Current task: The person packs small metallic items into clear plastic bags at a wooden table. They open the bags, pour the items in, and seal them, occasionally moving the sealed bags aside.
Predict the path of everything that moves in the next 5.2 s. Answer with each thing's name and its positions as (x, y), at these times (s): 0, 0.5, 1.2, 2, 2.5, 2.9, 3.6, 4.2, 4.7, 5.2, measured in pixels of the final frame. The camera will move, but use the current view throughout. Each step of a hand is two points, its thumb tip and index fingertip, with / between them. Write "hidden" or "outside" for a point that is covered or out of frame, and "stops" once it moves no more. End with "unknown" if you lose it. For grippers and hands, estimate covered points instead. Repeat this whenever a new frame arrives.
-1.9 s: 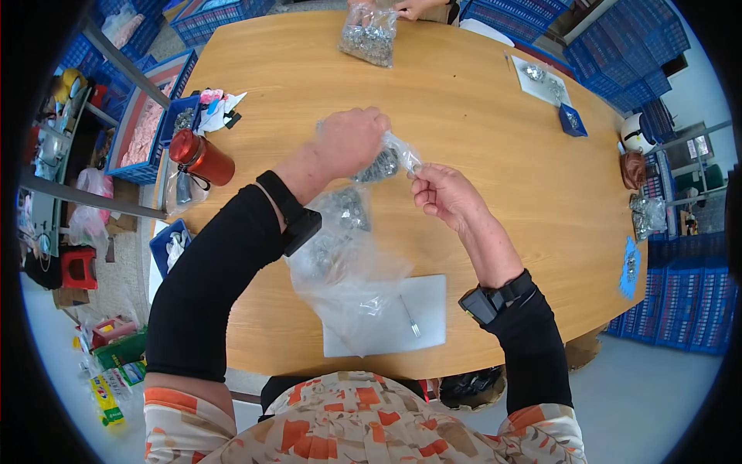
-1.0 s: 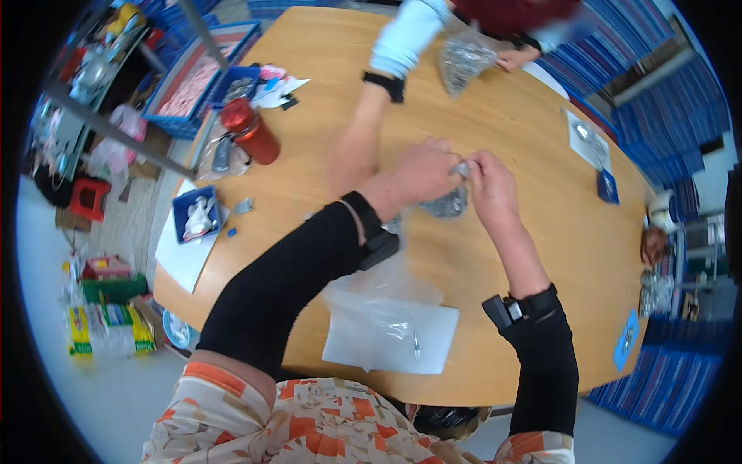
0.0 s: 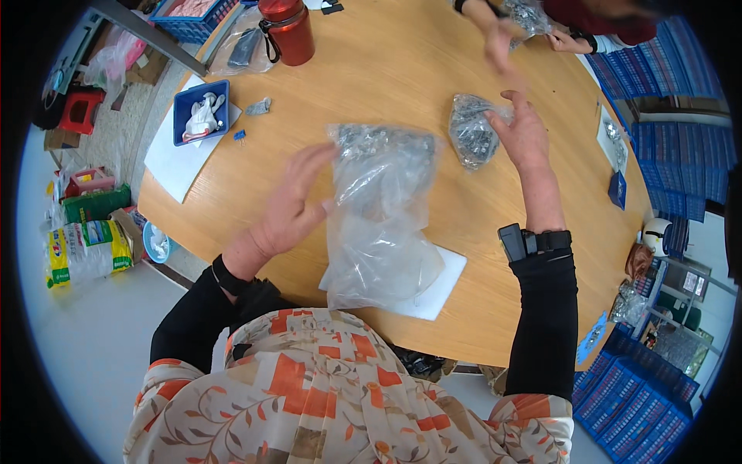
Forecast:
small clear bag of metal parts: (473, 130) (474, 130) (471, 131) (463, 125) (458, 125) (443, 135) (410, 151) (410, 151) (445, 166) (445, 171)
large clear bag of metal parts: (381, 209) (384, 210) (404, 181) (371, 192) (377, 216) (383, 228) stops
left hand: (339, 208)/(340, 156) (327, 214)/(339, 189) (370, 188)/(390, 173) (349, 232)/(365, 212) (359, 160)/(376, 133) (455, 136)/(451, 123) (363, 162)/(363, 144) (314, 145)/(309, 132) (449, 177)/(462, 137) (443, 166)/(456, 153)
right hand: (493, 113)/(507, 103) (499, 117)/(508, 100) (498, 118)/(503, 110) (483, 123)/(487, 98) (495, 118)/(496, 114) (492, 129)/(489, 126) (498, 137)/(497, 128) (441, 160)/(449, 119) (469, 158)/(467, 150) (486, 161)/(489, 154)

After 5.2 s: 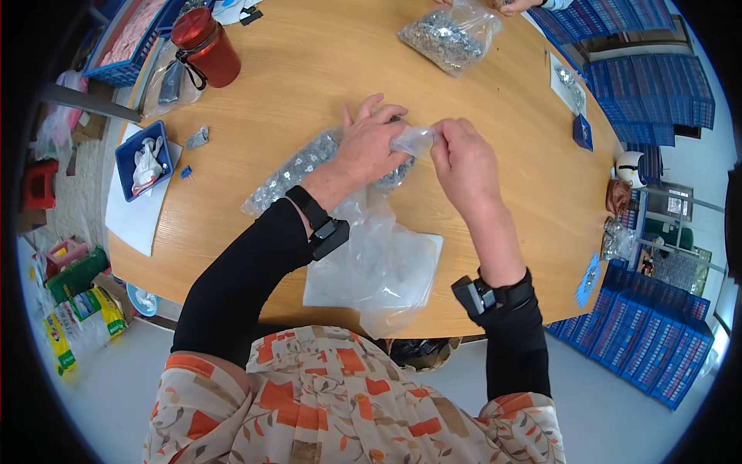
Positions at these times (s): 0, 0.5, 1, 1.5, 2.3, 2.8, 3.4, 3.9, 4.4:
small clear bag of metal parts: (398, 159) (400, 162) (395, 163) (393, 167) (438, 149) (416, 134) (389, 139) (406, 168) (406, 173)
left hand: (396, 153)/(406, 136) (406, 158)/(407, 144) (391, 162)/(391, 150) (396, 155)/(395, 143) (427, 133)/(425, 133) (405, 159)/(404, 156) (414, 162)/(421, 151) (401, 152)/(412, 147) (399, 160)/(407, 150)
right hand: (439, 139)/(441, 130) (435, 125)/(425, 127) (444, 155)/(435, 157) (431, 172)/(430, 179) (389, 137)/(376, 139) (437, 182)/(425, 175) (409, 135)/(406, 137) (414, 136)/(408, 129) (418, 149)/(422, 136)

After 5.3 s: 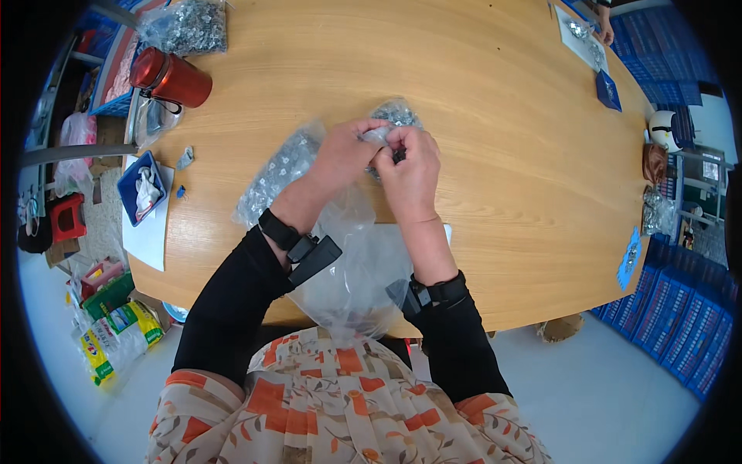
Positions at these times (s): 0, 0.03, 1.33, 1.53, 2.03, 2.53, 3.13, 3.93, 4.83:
small clear bag of metal parts: (393, 125) (393, 125) (393, 144) (391, 144) (390, 142) (398, 146) (404, 155) (415, 173) (398, 172)
left hand: (378, 144)/(386, 130) (378, 144)/(387, 130) (399, 136)/(399, 142) (390, 130)/(390, 139) (394, 127)/(394, 143) (401, 125)/(398, 139) (409, 140)/(409, 137) (416, 165)/(422, 147) (344, 125)/(340, 94)
right hand: (388, 151)/(392, 143) (388, 150)/(392, 143) (405, 142)/(411, 136) (401, 144)/(409, 139) (398, 142)/(402, 135) (411, 146)/(419, 135) (422, 146)/(421, 134) (438, 161)/(445, 155) (430, 162)/(435, 171)

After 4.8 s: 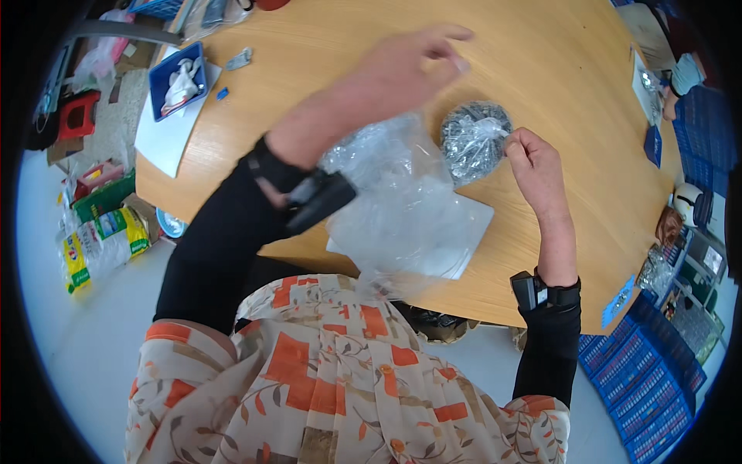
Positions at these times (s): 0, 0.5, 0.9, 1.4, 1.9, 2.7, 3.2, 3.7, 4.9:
small clear bag of metal parts: (474, 143) (473, 144) (472, 142) (482, 143) (562, 299) (336, 240) (363, 193) (372, 189) (390, 152)
large clear bag of metal parts: (392, 186) (392, 186) (392, 186) (385, 168) (393, 171) (366, 165) (363, 140) (361, 151) (367, 163)
left hand: (461, 79)/(459, 48) (391, 254)/(398, 235) (415, 282)/(432, 247) (333, 154)/(352, 137) (353, 147)/(356, 134) (382, 115)/(374, 97) (303, 145)/(301, 120) (339, 221)/(342, 229) (395, 324)/(381, 305)
right hand: (510, 146)/(509, 155) (520, 128)/(498, 131) (514, 122)/(499, 129) (533, 127)/(519, 137) (644, 342)/(623, 354) (360, 318)/(359, 322) (431, 222)/(406, 232) (444, 194)/(418, 213) (423, 146)/(424, 135)

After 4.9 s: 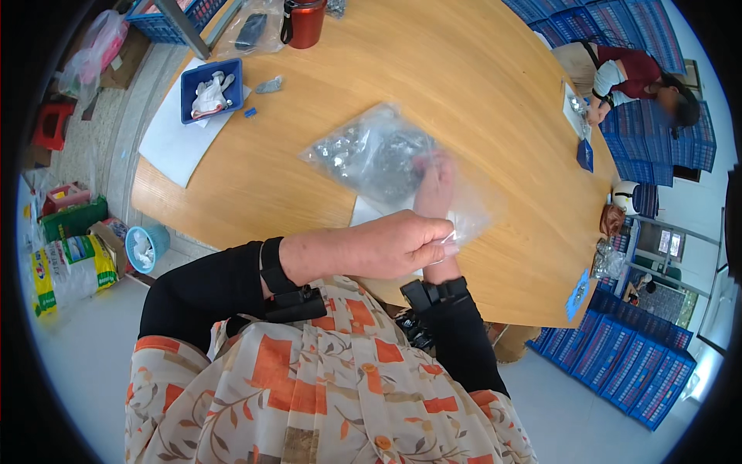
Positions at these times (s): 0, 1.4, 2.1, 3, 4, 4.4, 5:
small clear bag of metal parts: (399, 168) (387, 181) stops
large clear bag of metal parts: (392, 172) (374, 180) (375, 200) stops
small clear bag of metal parts: (333, 8) (333, 8) (333, 8) outside (503, 156) (506, 167) (502, 165)
left hand: (452, 252)/(433, 251) (402, 293)/(389, 290) (312, 189)/(306, 196) (295, 201)/(297, 205) (456, 130)/(459, 128) (448, 148)/(452, 145) (469, 150)/(468, 145)
right hand: (428, 161)/(426, 155) (459, 239)/(454, 226) (400, 18)/(402, 20) outside (497, 179)/(499, 170) (496, 181)/(496, 173) (476, 166)/(481, 152)

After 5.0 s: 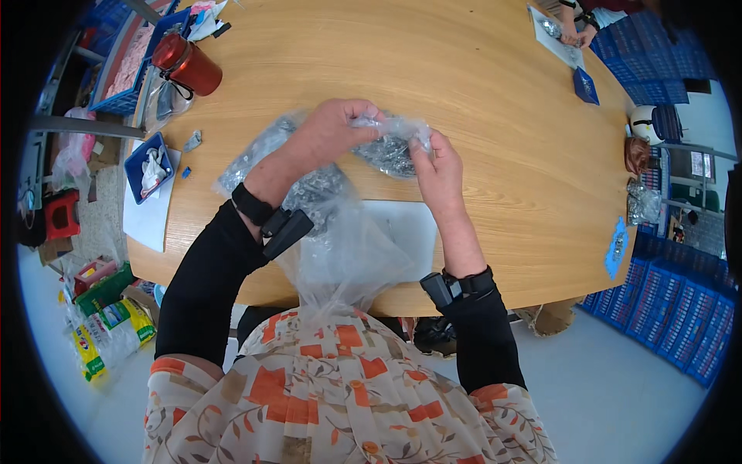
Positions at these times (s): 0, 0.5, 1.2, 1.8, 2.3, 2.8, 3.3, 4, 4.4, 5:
small clear bag of metal parts: (391, 148) (391, 154) (403, 148) (398, 152) (389, 153) (395, 160) (386, 167) (372, 157) (372, 157) (384, 160)
left hand: (378, 135)/(380, 128) (371, 159)/(375, 117) (382, 139)/(380, 130) (370, 147)/(378, 128) (389, 109)/(382, 107) (367, 146)/(363, 130) (382, 131)/(369, 130) (357, 146)/(415, 202) (373, 150)/(417, 174) (411, 172)/(418, 176)
right hand: (412, 146)/(416, 126) (427, 146)/(420, 141) (427, 146)/(420, 134) (434, 151)/(424, 136) (415, 147)/(414, 119) (412, 131)/(404, 131) (395, 154)/(388, 125) (394, 171)/(391, 155) (393, 209)/(384, 195) (403, 205)/(411, 181)

